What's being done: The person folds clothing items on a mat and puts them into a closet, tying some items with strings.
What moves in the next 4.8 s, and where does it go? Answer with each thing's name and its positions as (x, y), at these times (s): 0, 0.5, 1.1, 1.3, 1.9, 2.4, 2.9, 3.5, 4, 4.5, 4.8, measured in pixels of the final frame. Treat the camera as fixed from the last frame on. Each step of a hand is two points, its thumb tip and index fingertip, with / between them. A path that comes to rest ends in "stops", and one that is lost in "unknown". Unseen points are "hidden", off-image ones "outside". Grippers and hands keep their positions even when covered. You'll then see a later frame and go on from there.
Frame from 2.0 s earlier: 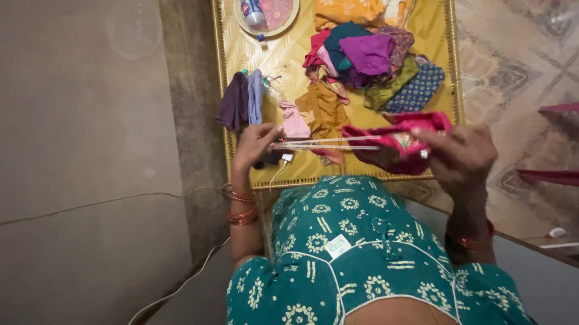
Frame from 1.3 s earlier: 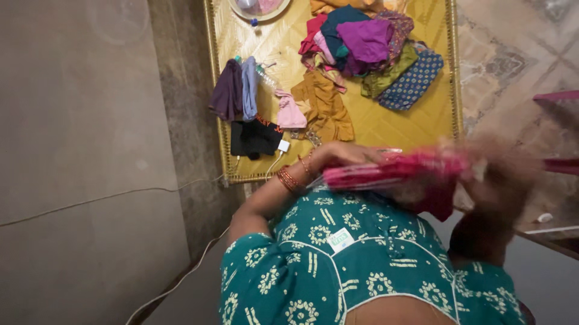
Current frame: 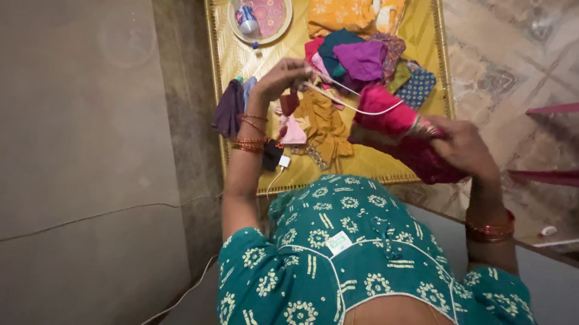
bright pink embroidered blouse with strings: (403, 134) (385, 127) (382, 124) (376, 113) (377, 102) (359, 153) (351, 173) (386, 98) (423, 75) (397, 115) (386, 119)
left hand: (311, 70)/(313, 77) (308, 5)/(314, 14) (366, 115)/(385, 48) (361, 140)/(387, 97) (348, 116)/(358, 112) (327, 5)/(336, 4) (392, 63)/(400, 72) (393, 151)/(401, 153) (368, 155)/(375, 150) (365, 121)/(364, 113) (359, 102)/(355, 64)
right hand: (434, 138)/(419, 118) (408, 141)/(388, 131) (400, 117)/(394, 100) (392, 114)/(389, 100) (403, 106)/(402, 92) (404, 155)/(377, 140) (398, 178)/(377, 168) (427, 118)/(429, 107) (455, 90)/(464, 76) (427, 122)/(426, 109) (416, 125)/(413, 109)

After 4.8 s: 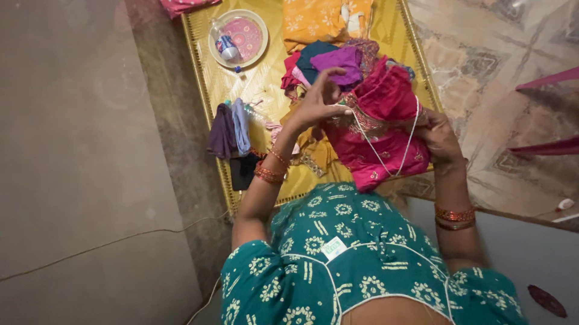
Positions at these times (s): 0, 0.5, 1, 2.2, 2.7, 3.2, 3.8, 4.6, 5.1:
bright pink embroidered blouse with strings: (378, 126) (371, 145) (356, 139) (346, 120) (383, 166) (353, 194) (344, 171) (353, 178) (353, 174)
left hand: (351, 111)/(344, 75) (346, 142)/(353, 102) (343, 145)/(347, 135) (324, 131)/(322, 117) (338, 179)/(361, 166) (334, 163)/(335, 144) (346, 123)/(348, 115) (360, 163)/(359, 148) (358, 159)/(353, 136)
right hand: (408, 131)/(404, 115) (402, 134)/(404, 132) (395, 123)/(390, 111) (381, 158)/(373, 158) (392, 123)/(371, 121) (377, 196)/(364, 202) (339, 179)/(336, 175) (390, 163)/(378, 146) (388, 153)/(386, 129)

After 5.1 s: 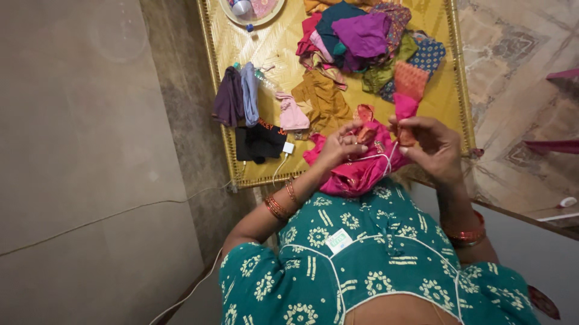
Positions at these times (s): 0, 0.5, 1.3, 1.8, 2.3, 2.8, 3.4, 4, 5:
bright pink embroidered blouse with strings: (360, 164) (354, 161) (354, 163) (358, 161) (356, 159) (351, 160) (349, 154) (347, 148) (416, 135)
left hand: (365, 148)/(363, 122) (358, 140)/(364, 133) (354, 133)/(362, 127) (361, 146)/(350, 123) (361, 146)/(364, 126) (338, 140)/(353, 138) (338, 123)/(354, 126) (319, 142)/(319, 154) (378, 150)/(379, 125)
right hand: (401, 148)/(404, 122) (386, 126)/(393, 115) (377, 136)/(363, 132) (377, 135)/(381, 131) (371, 137)/(373, 131) (369, 139)/(366, 138) (378, 130)/(370, 134) (381, 148)/(376, 141) (501, 167)/(488, 143)

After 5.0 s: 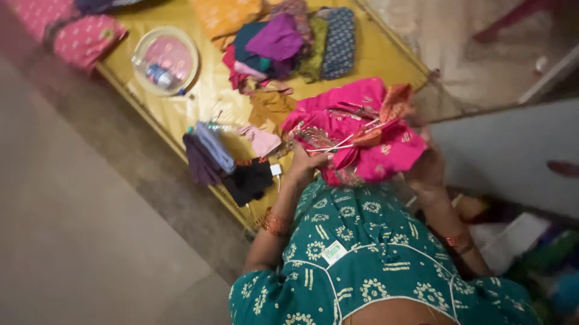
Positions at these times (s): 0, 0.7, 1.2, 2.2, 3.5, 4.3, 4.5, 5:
bright pink embroidered blouse with strings: (355, 132) (425, 147) (494, 191) hidden hidden hidden hidden hidden
blue patterned blouse: (337, 42) (337, 42) (337, 42) (337, 42) (337, 42) (306, 54) (274, 43) (280, 123)
left hand: (331, 156)/(325, 134) (377, 164)/(386, 154) (437, 186)/(443, 179) (430, 280)/(439, 280) (319, 168)/(318, 167) (308, 149)/(305, 144) (299, 131)/(299, 126) (303, 139)/(303, 127)
right hand: (429, 132)/(411, 116) (480, 174)/(465, 155) (481, 232)/(477, 222) outside (333, 117)/(330, 112) (314, 93)/(320, 90) (308, 127)/(310, 119) (330, 129)/(333, 114)

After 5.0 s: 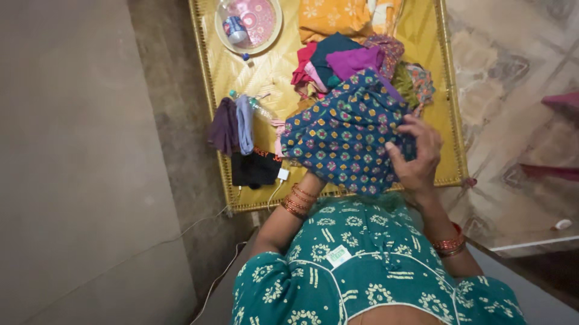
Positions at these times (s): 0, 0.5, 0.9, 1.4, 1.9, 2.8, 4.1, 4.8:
blue patterned blouse: (348, 134) (350, 147) (410, 108) (401, 146) (431, 111) (370, 127) (384, 128) (412, 123)
left hand: (346, 135)/(350, 120) (348, 144)/(351, 125) (319, 135)/(301, 113) (416, 157)/(405, 118) (376, 184)/(379, 172) (388, 109)/(393, 118) (325, 102)/(347, 76) (342, 78)/(342, 73)
right hand: (387, 145)/(400, 131) (424, 129)/(427, 127) (543, 110)/(522, 107) (474, 97)/(458, 89) (528, 87)/(511, 78) (408, 118)/(422, 110) (498, 104)/(497, 108) (528, 110)/(528, 111)

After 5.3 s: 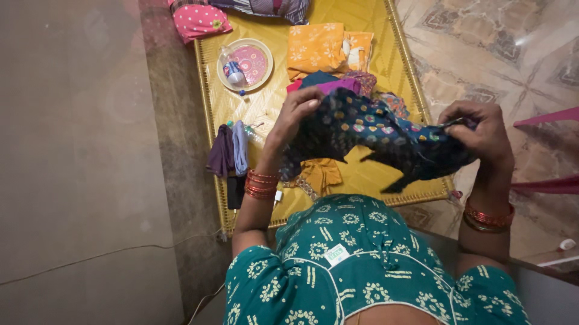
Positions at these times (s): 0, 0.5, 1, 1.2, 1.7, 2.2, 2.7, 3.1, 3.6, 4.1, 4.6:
blue patterned blouse: (375, 135) (389, 144) (369, 148) (372, 143) (362, 138) (370, 139) (349, 140) (355, 167) (379, 160) (380, 162) (393, 131)
left hand: (322, 102)/(317, 105) (321, 146)/(347, 126) (319, 122)/(324, 117) (327, 124)/(321, 122) (325, 140)/(341, 127) (365, 172)/(386, 166) (380, 159)/(386, 151) (385, 152)/(374, 139) (370, 165)/(378, 129) (390, 187)/(394, 142) (370, 202)/(375, 181)
right hand: (450, 132)/(446, 127) (470, 115)/(464, 111) (410, 150)/(407, 134) (403, 127)/(407, 129) (400, 121)/(393, 115) (399, 114)/(390, 109) (387, 136)/(369, 120) (379, 150)/(365, 128) (399, 152)/(378, 143) (406, 140)/(404, 144) (429, 98)/(424, 101)

